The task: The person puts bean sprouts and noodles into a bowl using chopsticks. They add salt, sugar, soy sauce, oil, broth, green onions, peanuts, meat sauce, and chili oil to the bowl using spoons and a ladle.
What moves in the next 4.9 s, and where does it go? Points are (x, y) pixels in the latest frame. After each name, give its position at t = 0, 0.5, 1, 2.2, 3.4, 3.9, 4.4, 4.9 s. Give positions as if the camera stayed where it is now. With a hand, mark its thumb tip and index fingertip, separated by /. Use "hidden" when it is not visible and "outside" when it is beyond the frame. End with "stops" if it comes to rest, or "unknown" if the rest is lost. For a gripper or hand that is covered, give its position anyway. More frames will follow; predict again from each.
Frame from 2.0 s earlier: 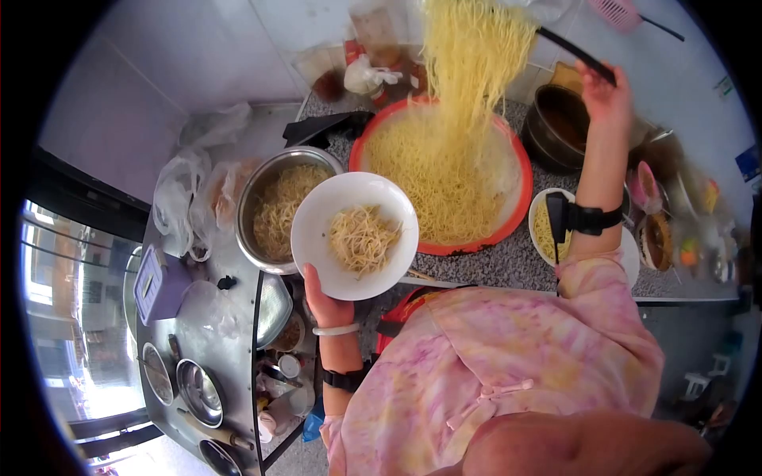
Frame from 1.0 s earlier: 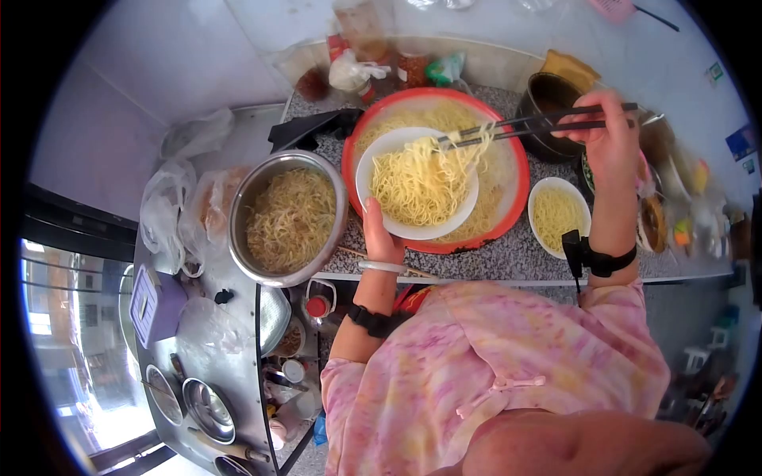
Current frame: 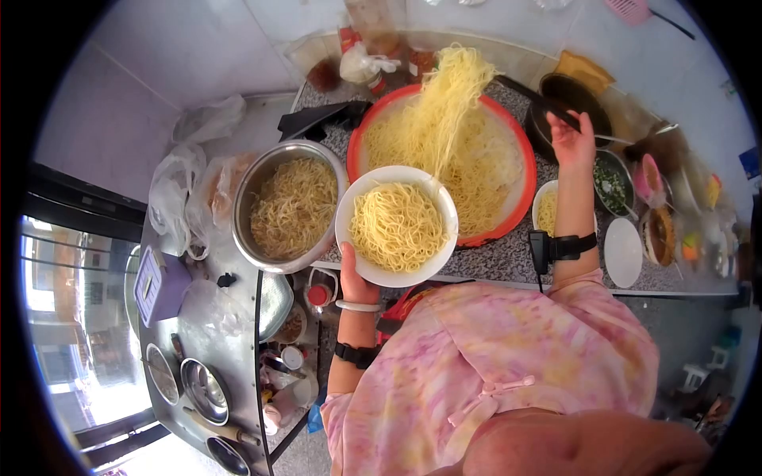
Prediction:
white serving bowl: (404, 211) (399, 210) (423, 186) (408, 199) (412, 222) (403, 214) (440, 228) (426, 231)
pair of long black chopsticks: (530, 95) (577, 20) (588, 33) (531, 75) (546, 96) (538, 188) (550, 198) (548, 175)
portion of yellow noodles: (404, 211) (399, 210) (422, 192) (407, 200) (412, 222) (402, 213) (438, 232) (424, 231)
right hand: (580, 113)/(563, 114) (647, 58)/(630, 51) (679, 70)/(656, 58) (610, 87)/(588, 84) (607, 102)/(588, 100) (596, 170)/(579, 173) (589, 179)/(577, 181) (598, 163)/(582, 168)

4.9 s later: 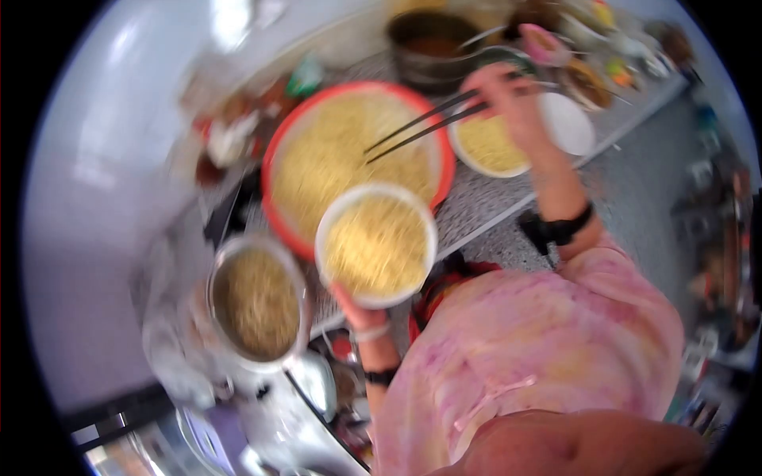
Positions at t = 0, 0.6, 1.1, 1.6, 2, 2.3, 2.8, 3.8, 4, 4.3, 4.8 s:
white serving bowl: (376, 245) (472, 177) (617, 90) (633, 66) (646, 82) (638, 89) (632, 88) (632, 89) (632, 89) (635, 85) hidden
pair of long black chopsticks: (443, 117) (420, 148) (408, 166) stops
portion of yellow noodles: (375, 246) (473, 178) (617, 90) (633, 66) (646, 82) (638, 90) (633, 89) (633, 89) (633, 89) (635, 85) hidden
left hand: (333, 280)/(344, 252) (441, 209)/(435, 178) (623, 92)/(605, 82) (635, 58)/(624, 56) (647, 77)/(636, 74) (638, 88)/(627, 85) (633, 89)/(623, 86) unknown
right hand: (476, 74)/(465, 90) (588, 171)/(585, 178) (677, 143)/(676, 147) (644, 72)/(643, 69) (631, 62)/(629, 61) (626, 59)/(623, 60) (626, 56)/(626, 58) (633, 65)/(631, 67) (643, 62)/(641, 63) (632, 63)/(631, 63) (640, 57)/(637, 58)

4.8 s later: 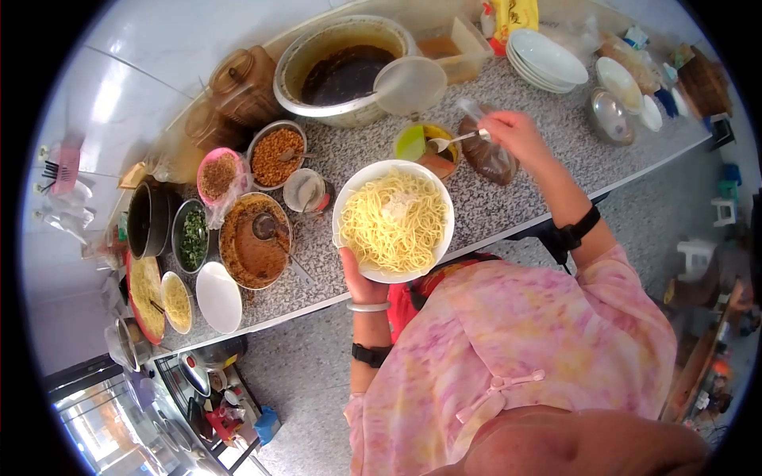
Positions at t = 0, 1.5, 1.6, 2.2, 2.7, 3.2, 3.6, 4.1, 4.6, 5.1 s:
white serving bowl: hidden (274, 310) (254, 315) (221, 294) (235, 270) (240, 262) (192, 288) (164, 267) (167, 228) (173, 188)
portion of yellow noodles: hidden (273, 311) (253, 316) (221, 295) (235, 271) (240, 263) (192, 289) (164, 268) (167, 229) (173, 189)
small white seasoning spoon: (457, 138) (444, 160) (444, 160) (444, 160) (444, 160) (444, 160) hidden hidden hidden hidden
metal sugar spoon: (307, 200) (307, 200) (307, 200) (323, 192) (297, 186) (313, 188) (323, 194) stops
long steel ladle: (212, 91) (212, 91) (212, 91) (212, 91) (212, 91) (212, 91) (212, 91) (201, 98) (201, 96) (166, 107)
right hand: (484, 123)/(480, 125) (305, 240)/(292, 221) (296, 228)/(288, 214) (313, 190)/(313, 189) (296, 182)/(290, 184) (293, 190)/(288, 180) (186, 110)/(196, 98) (181, 104)/(189, 103) (179, 84)/(187, 86) (141, 92)/(149, 94)

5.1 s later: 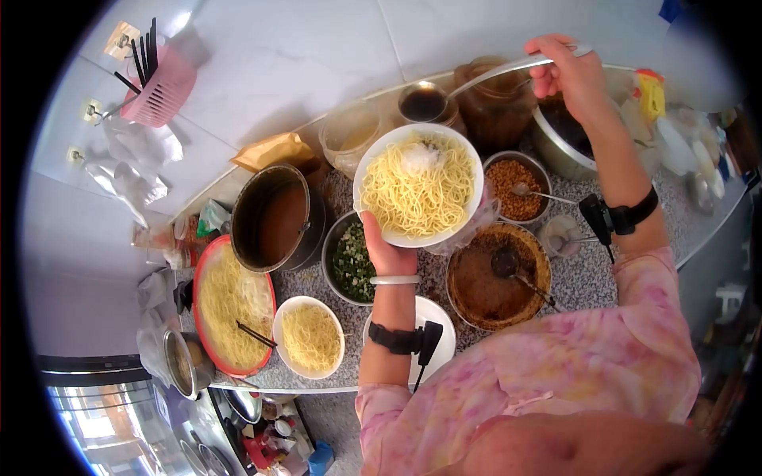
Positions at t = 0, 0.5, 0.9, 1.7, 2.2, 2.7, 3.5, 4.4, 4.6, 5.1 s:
white serving bowl: (418, 186) (414, 185) (407, 193) (404, 206) (431, 179) (457, 153) (458, 156) (313, 279) (307, 302) (323, 284)
portion of yellow noodles: (418, 187) (413, 187) (405, 194) (403, 207) (429, 180) (455, 154) (456, 160) (312, 280) (306, 302) (322, 284)
long steel ladle: (488, 75) (489, 86) (502, 71) (493, 57) (531, 69) (558, 62) (558, 68) (418, 65) (336, 126) (344, 129)
left hand: (365, 209)/(381, 185) (359, 207)/(375, 183) (351, 218)/(368, 191) (348, 234)/(365, 205) unknown
right hand: (542, 40)/(529, 48) (559, 51)/(541, 59) (527, 76)/(514, 68) (488, 63)/(494, 65) (526, 50)/(528, 60) (580, 37)/(576, 46) (615, 42)/(598, 45) (479, 51)/(461, 45) (345, 99)/(346, 96) (333, 107)/(345, 114)

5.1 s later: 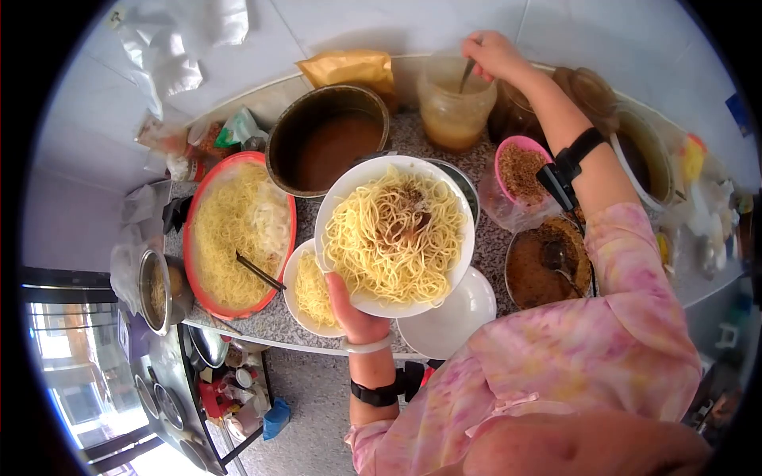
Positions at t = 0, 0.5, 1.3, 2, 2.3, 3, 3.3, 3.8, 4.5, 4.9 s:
white serving bowl: (408, 223) (427, 209) (462, 169) (450, 189) (457, 170) (428, 257) (328, 301) (279, 279) (288, 245) (282, 255)
portion of yellow noodles: (406, 224) (426, 210) (461, 171) (449, 190) (456, 171) (429, 259) (327, 303) (278, 280) (287, 250) (281, 258)
long steel ladle: (467, 71) (497, 72) (580, 95) (519, 79) (563, 73) (502, 92) hidden hidden hidden hidden
sauce-coated steel ladle: hidden hidden hidden hidden hidden (389, 144) (389, 144) (366, 152) (277, 232) (376, 162)
right hand: (460, 46)/(464, 59) (524, 38)/(520, 47) (664, 96)/(640, 86) (539, 56)/(532, 63) (609, 57)/(597, 62) (522, 69)/(515, 62) (419, 133)/(429, 103) (371, 132)/(370, 135) (321, 254)/(298, 242) (376, 146)/(375, 148)

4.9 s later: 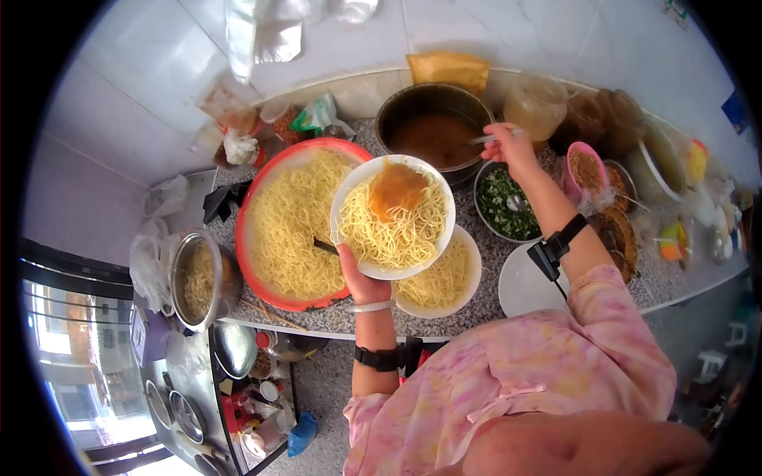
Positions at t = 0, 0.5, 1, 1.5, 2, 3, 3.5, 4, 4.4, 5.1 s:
white serving bowl: (393, 217) (402, 201) (401, 211) (407, 221) (414, 233) (473, 249) (499, 256) (509, 257) (519, 257) (601, 218)
portion of yellow noodles: (392, 220) (401, 207) (401, 213) (407, 223) (414, 234) (472, 251) (498, 259) (508, 259) (519, 257) (600, 218)
sauce-coated steel ladle: (482, 140) (479, 141) (465, 134) (473, 136) (500, 137) (516, 148) (516, 148) (516, 148) (516, 148) hidden
metal scallion spoon: (519, 206) (519, 206) (519, 206) (519, 206) (519, 206) (527, 210) (556, 191) (548, 207) (571, 220) hidden
left hand: (341, 242)/(356, 218) (348, 223)/(363, 201) (348, 233)/(364, 210) unknown
right hand: (492, 123)/(485, 128) (559, 125)/(534, 124) (483, 130)/(475, 127) (554, 121)/(535, 122) (535, 127)/(524, 128) (529, 213)/(527, 212) (566, 212)/(559, 205) (548, 215)/(544, 214) (630, 186)/(629, 185) (639, 196)/(634, 193)

